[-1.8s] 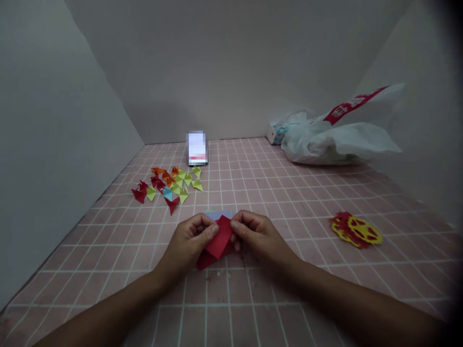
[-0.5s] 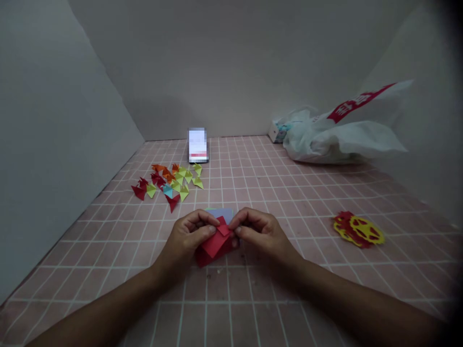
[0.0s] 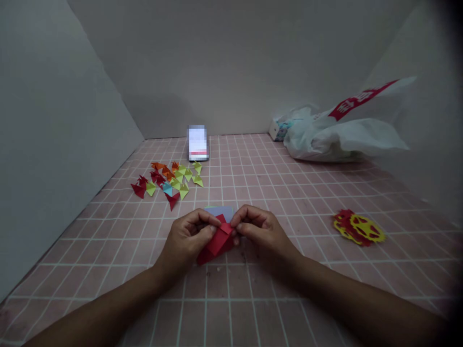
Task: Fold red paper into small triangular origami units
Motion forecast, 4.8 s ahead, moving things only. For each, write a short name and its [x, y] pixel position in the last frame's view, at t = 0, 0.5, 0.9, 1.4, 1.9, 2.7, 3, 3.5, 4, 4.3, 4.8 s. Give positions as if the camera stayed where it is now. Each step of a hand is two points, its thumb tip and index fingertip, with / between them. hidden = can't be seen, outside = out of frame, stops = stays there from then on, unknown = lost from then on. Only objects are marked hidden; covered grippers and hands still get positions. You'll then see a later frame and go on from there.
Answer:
left hand: [218, 228]/[217, 227] [223, 221]/[220, 230] [228, 225]/[219, 232] [227, 227]/[219, 233] [225, 228]/[219, 239] [220, 227]/[225, 220] [219, 225]/[220, 228] [214, 220]/[219, 219] [217, 220]/[214, 216] [222, 222]/[218, 219] [226, 227]/[218, 234]
right hand: [234, 227]/[234, 227] [237, 230]/[235, 230] [237, 230]/[235, 230] [228, 224]/[229, 229] [228, 226]/[234, 241] [229, 217]/[234, 235] [237, 207]/[233, 229] [240, 225]/[226, 229] [240, 219]/[230, 219] [225, 224]/[231, 234] [226, 223]/[232, 233]

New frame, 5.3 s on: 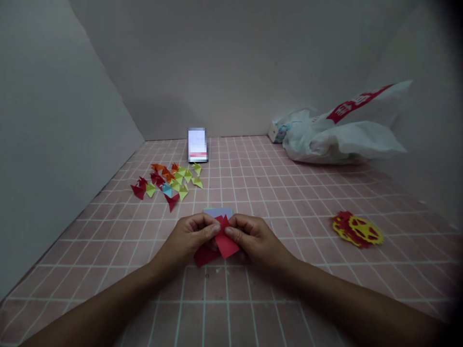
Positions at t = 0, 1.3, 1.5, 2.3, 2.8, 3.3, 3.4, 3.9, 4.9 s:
partly folded red origami paper: [221, 239] [222, 242] [222, 242] [221, 240] [220, 240] [220, 240] [221, 240] [222, 241] [226, 251]
left hand: [224, 226]/[217, 233] [224, 230]/[217, 235] [224, 229]/[217, 235] [222, 224]/[214, 235] [222, 223]/[218, 235] [223, 224]/[218, 236] [224, 225]/[218, 236] [224, 228]/[217, 238] [229, 241]/[222, 249]

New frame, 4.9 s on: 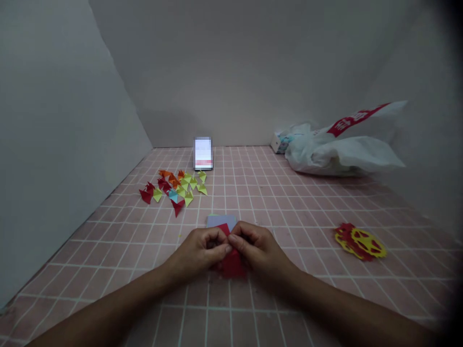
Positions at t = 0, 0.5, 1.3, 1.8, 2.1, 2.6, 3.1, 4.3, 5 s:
partly folded red origami paper: [230, 257] [230, 250] [227, 250] [226, 249] stops
left hand: [233, 248]/[226, 255] [230, 241]/[226, 248] [223, 237]/[230, 227] [230, 239]/[224, 239] [228, 239]/[223, 235] [223, 232]/[222, 229] [226, 233]/[222, 230] [226, 235]/[227, 239] [227, 234]/[218, 243]
right hand: [227, 238]/[235, 250] [237, 225]/[243, 240] [232, 227]/[236, 239] [229, 237]/[233, 237] [232, 240]/[230, 238] [235, 242]/[232, 245] [235, 245]/[234, 248] [236, 236]/[230, 246] [235, 237]/[227, 235]

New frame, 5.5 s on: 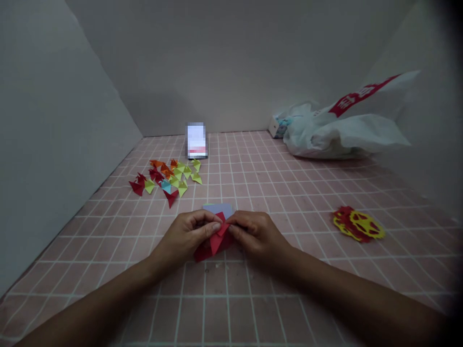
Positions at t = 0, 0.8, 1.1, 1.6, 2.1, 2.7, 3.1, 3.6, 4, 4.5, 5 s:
left hand: [224, 224]/[222, 229] [225, 224]/[217, 232] [226, 225]/[217, 234] [226, 226]/[218, 235] [227, 231]/[222, 241] [225, 228]/[219, 241] [227, 232]/[223, 243] [222, 223]/[220, 232] [222, 223]/[215, 226] stops
right hand: [228, 227]/[226, 238] [228, 228]/[231, 243] [230, 219]/[232, 236] [228, 225]/[241, 243] [225, 225]/[236, 245] [227, 224]/[232, 237] [227, 227]/[238, 241] [221, 239]/[229, 248] [228, 228]/[233, 238] [228, 229]/[234, 239] [228, 228]/[230, 238]

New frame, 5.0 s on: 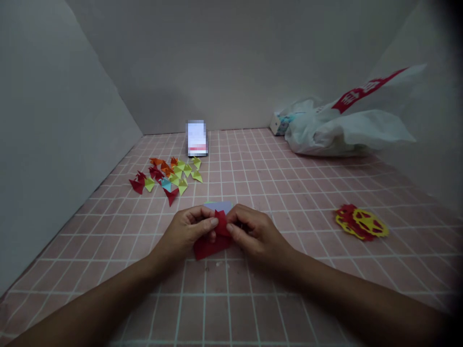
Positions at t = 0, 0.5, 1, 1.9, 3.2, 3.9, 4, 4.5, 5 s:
left hand: [221, 219]/[216, 224] [222, 222]/[215, 226] [220, 221]/[216, 224] [223, 223]/[216, 230] [224, 226]/[218, 227] [223, 226]/[217, 234] stops

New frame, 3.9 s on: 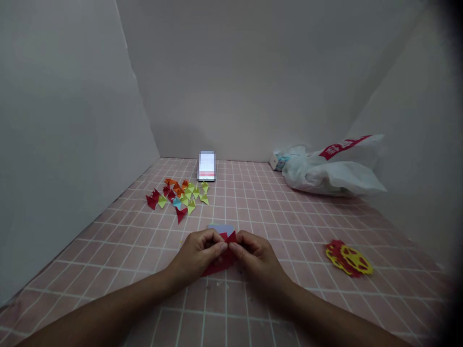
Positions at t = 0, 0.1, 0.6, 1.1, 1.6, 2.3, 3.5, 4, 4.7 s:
left hand: [228, 245]/[222, 252] [228, 245]/[220, 252] [228, 239]/[220, 248] [227, 241]/[220, 250] [227, 241]/[221, 249] [226, 237]/[219, 247] [225, 235]/[217, 243] [228, 239]/[220, 241] [231, 245]/[226, 243]

